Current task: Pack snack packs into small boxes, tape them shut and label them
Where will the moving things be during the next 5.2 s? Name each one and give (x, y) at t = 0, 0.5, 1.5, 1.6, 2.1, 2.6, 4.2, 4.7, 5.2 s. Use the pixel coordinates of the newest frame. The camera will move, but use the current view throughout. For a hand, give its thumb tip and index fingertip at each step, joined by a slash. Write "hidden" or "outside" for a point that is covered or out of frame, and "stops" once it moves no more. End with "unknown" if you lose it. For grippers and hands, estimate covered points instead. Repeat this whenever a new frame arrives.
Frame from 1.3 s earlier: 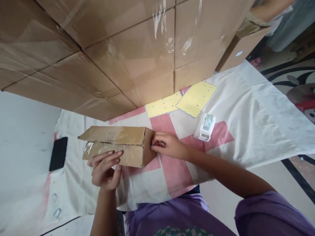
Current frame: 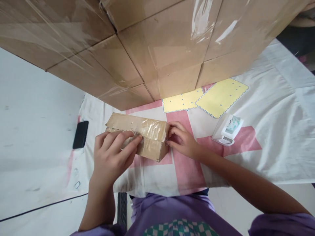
small brown cardboard box with taped flaps: (139, 136) (136, 137) (135, 138) (135, 137) (137, 138) (138, 135) (154, 156) hidden hidden
left hand: (135, 142)/(140, 138) (144, 154)/(143, 140) (146, 164)/(145, 164) (157, 172)/(156, 174) (163, 151)/(154, 158) (156, 154)/(149, 160) (166, 161)/(160, 175) unknown
right hand: (167, 142)/(171, 140) (167, 143)/(171, 140) (168, 142)/(172, 139) (168, 142)/(171, 135) (162, 148)/(161, 133) (161, 146)/(164, 140) (173, 158)/(177, 136) outside unknown

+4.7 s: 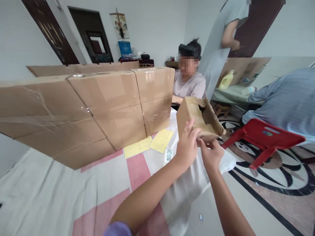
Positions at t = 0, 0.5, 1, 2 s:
small brown cardboard box with taped flaps: (198, 119) (191, 120) (185, 113) (103, 127)
left hand: (192, 139)/(200, 130) (186, 131)/(187, 127) (184, 119)/(184, 116) (43, 142)/(32, 141)

